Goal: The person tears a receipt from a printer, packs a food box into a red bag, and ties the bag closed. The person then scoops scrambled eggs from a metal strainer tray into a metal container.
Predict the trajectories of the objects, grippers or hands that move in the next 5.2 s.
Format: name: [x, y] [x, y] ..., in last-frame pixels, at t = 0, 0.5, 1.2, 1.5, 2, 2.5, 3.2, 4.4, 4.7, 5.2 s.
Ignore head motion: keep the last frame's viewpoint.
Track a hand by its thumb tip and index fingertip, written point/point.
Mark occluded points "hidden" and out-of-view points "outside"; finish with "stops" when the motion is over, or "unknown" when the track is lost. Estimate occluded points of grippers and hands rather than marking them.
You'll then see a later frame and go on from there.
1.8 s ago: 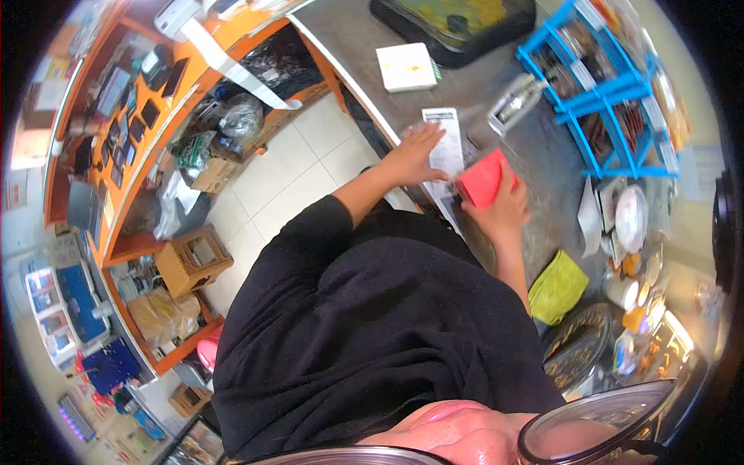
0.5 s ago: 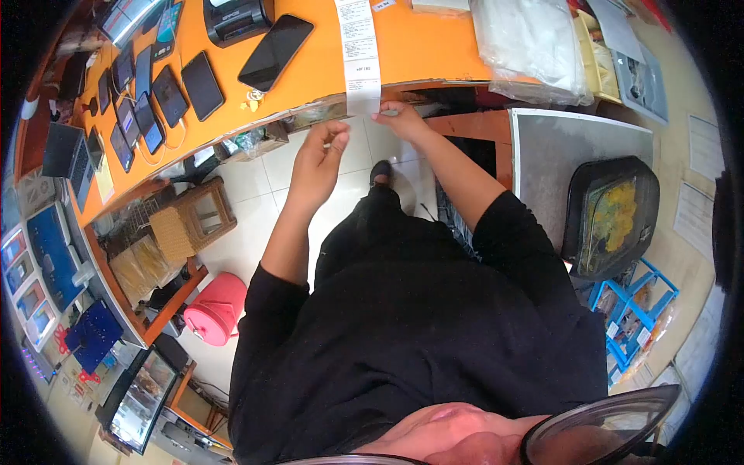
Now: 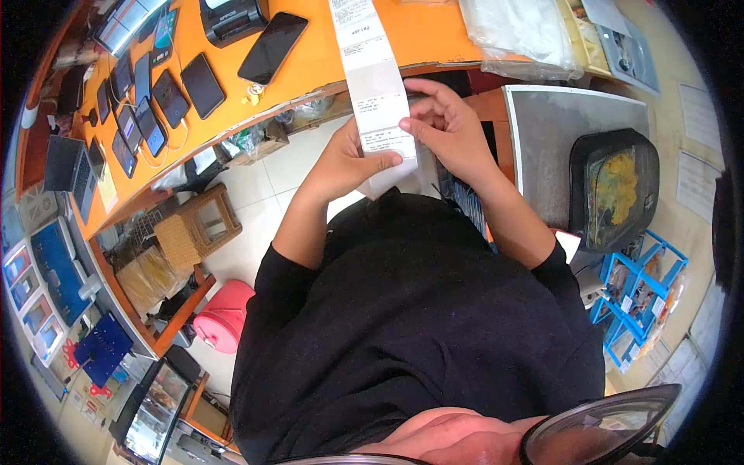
long white label strip: [372, 81] [370, 81] [377, 79] [373, 82] [376, 92] [378, 82] [351, 28] stops
small white printed label: [378, 107] [382, 135] [513, 195] [585, 300] [576, 369] [547, 359] [550, 357] hidden hidden hidden
left hand: [400, 160]/[393, 119] [398, 170]/[397, 134] [416, 178]/[417, 143] [429, 178]/[429, 159] [442, 172]/[436, 158] [464, 179]/[431, 151] [491, 181]/[474, 149] [475, 33]/[467, 31] stops
right hand: [404, 125]/[405, 90] [400, 136]/[397, 111] [550, 189]/[525, 173] [604, 293]/[592, 279] [579, 365]/[578, 355] [543, 353]/[545, 352] [579, 348]/[581, 345] unknown

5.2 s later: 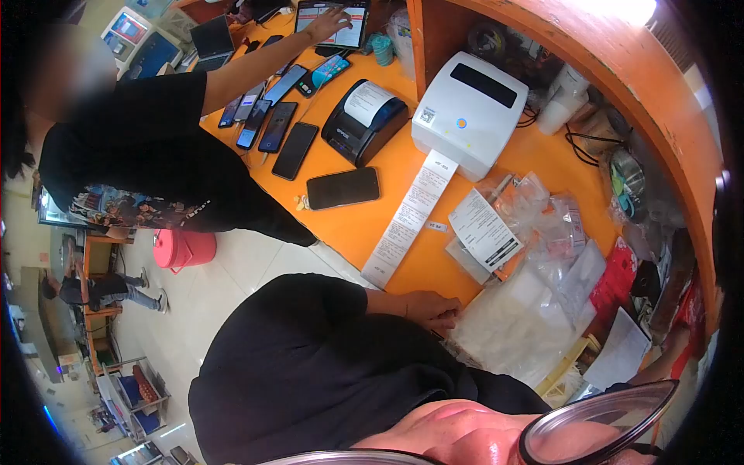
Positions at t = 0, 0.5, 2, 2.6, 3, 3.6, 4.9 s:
red tote bag: [691, 305] [693, 319] hidden outside [338, 434] [326, 438] [401, 445]
left hand: [452, 327]/[457, 315] [451, 327]/[455, 315] [451, 326]/[455, 317] [436, 393]/[493, 331] [440, 359]/[453, 361] [419, 388]/[422, 390] [416, 390]/[427, 390]
right hand: [682, 324]/[686, 322] [681, 327]/[685, 326] [679, 345]/[686, 341] outside [474, 403]/[492, 397] [407, 397]/[427, 405] outside

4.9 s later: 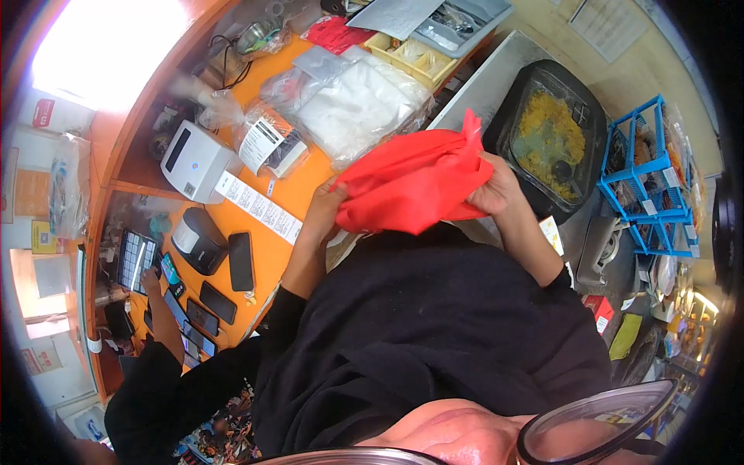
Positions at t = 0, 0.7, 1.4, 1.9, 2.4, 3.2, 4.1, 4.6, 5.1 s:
red tote bag: [409, 180] [429, 154] [460, 161] [440, 157] [445, 145] [446, 145] [430, 139] [472, 170] [461, 160]
plastic-wrapped cutlery: hidden hidden hidden hidden hidden [468, 3] [592, 248] [622, 317] [620, 303]
left hand: [345, 177]/[358, 170] [396, 147]/[388, 123] [424, 166]/[421, 149] [403, 169]/[413, 155] [423, 167]/[420, 148] [420, 160]/[419, 148] [412, 151]/[398, 141] [465, 187]/[446, 173] [444, 178]/[433, 165]
right hand: [478, 138]/[450, 138] [439, 126]/[444, 114] [450, 185]/[444, 177] [430, 36]/[429, 35] [437, 28]/[441, 26] [470, 15]/[469, 14] [593, 255]/[595, 246] [618, 317]/[620, 320] [601, 304]/[614, 319]

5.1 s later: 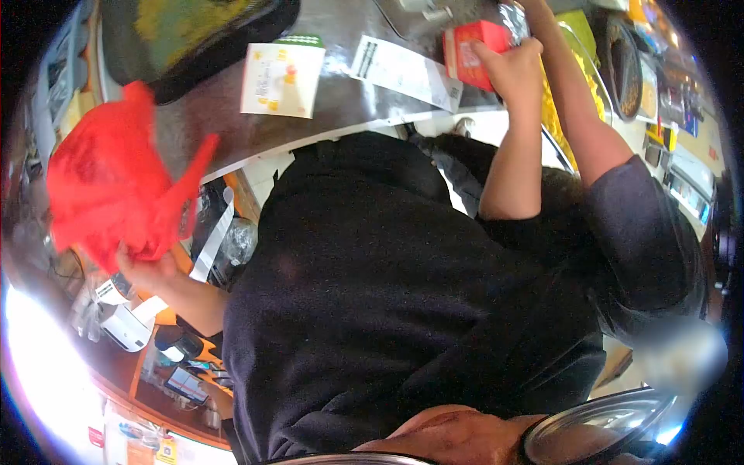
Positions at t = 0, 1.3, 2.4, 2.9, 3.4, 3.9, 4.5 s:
red food box: [477, 53] [205, 174] [193, 158] [191, 159] hidden hidden hidden
white food box with yellow print: [281, 79] [281, 79] [265, 77] [163, 152] [177, 178] [173, 172] [172, 181]
red tote bag: [119, 186] [168, 187] [172, 173] [170, 183] [164, 182] [164, 181] [156, 188]
plastic-wrapped cutlery: [514, 21] [174, 198] [160, 139] [151, 154] [163, 128] [141, 128] hidden
left hand: [118, 241]/[117, 224] [146, 221]/[146, 206] [136, 203]/[140, 189] [140, 211]/[147, 201] [153, 207]/[139, 212] [138, 216]/[132, 219] [146, 210]/[136, 217]
right hand: [475, 45]/[525, 48] [205, 186]/[166, 174] [285, 110]/[248, 56] [203, 178]/[112, 153] [182, 118]/[187, 96] [177, 84]/[173, 65] [176, 119]/[154, 128]

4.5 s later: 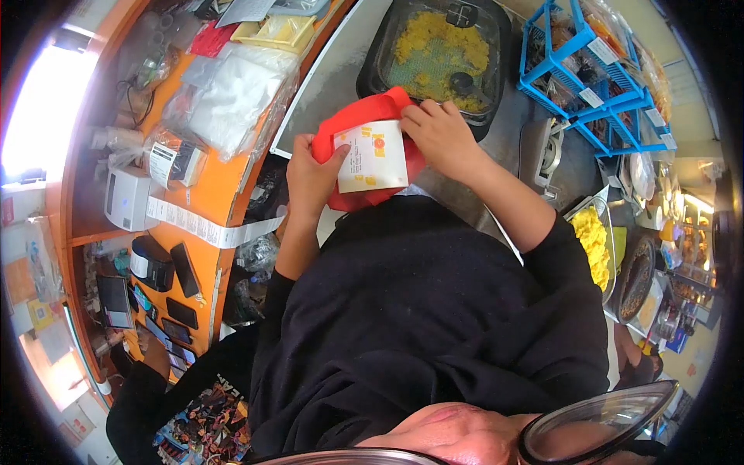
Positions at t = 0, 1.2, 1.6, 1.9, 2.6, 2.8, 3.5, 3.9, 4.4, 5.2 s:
white food box with yellow print: [371, 156] [377, 151] [386, 150] [384, 148] [380, 154] [393, 163] [396, 167] [403, 199] hidden hidden
red tote bag: [366, 146] [380, 145] [383, 140] [384, 145] [389, 147] [401, 148] [401, 174] [392, 187] [417, 138] [413, 156]
left hand: [344, 148]/[321, 142] [350, 143]/[326, 136] [391, 177]/[408, 157] [380, 169]/[402, 153] [384, 170]/[398, 155] [361, 190]/[381, 168] [366, 212]/[369, 202] [361, 78]/[378, 29] [415, 186]/[391, 128] [383, 143]/[382, 129]
right hand: [425, 132]/[408, 120] [455, 140]/[438, 108] [440, 169]/[445, 139] [411, 203]/[405, 191] [467, 171]/[467, 161] [469, 169]/[469, 152] [455, 120]/[450, 111] [377, 146]/[370, 117] [267, 184]/[266, 168] [497, 93]/[480, 63]

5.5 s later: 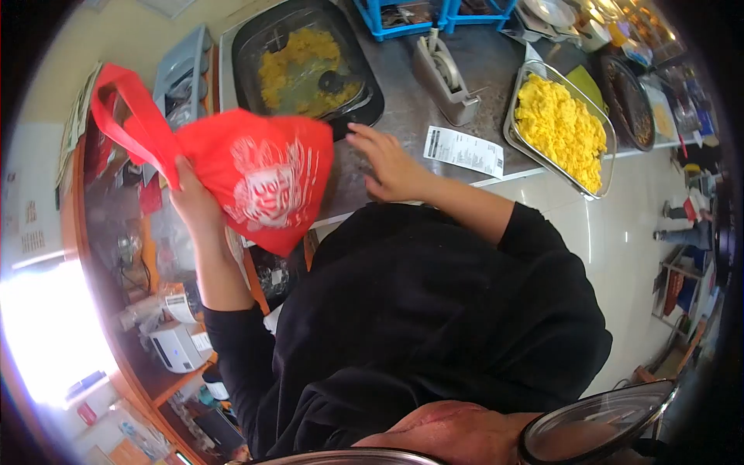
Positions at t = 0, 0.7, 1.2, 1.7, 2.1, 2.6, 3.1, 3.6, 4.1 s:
red tote bag: [253, 177] [235, 233] [240, 211] [240, 212] [241, 202] [292, 189] [326, 159] [321, 173] [323, 173]
thin white zip tie: hidden hidden hidden [169, 171] [161, 153] [191, 122] [315, 175] [315, 174] [327, 178]
left hand: [186, 154]/[203, 142] [198, 235]/[179, 215] [244, 229]/[231, 219] [249, 231]/[245, 218] [251, 222]/[245, 207] [290, 199]/[272, 178] [312, 168]/[311, 163] [327, 188]/[315, 173] [332, 207]/[335, 188]
right hand: [365, 173]/[351, 137] [274, 210]/[274, 214] [176, 155]/[177, 154] [173, 166]/[173, 163] [158, 146]/[153, 142] [188, 108]/[184, 103] [335, 199]/[332, 196] [324, 172]/[317, 164] [334, 176]/[325, 169]

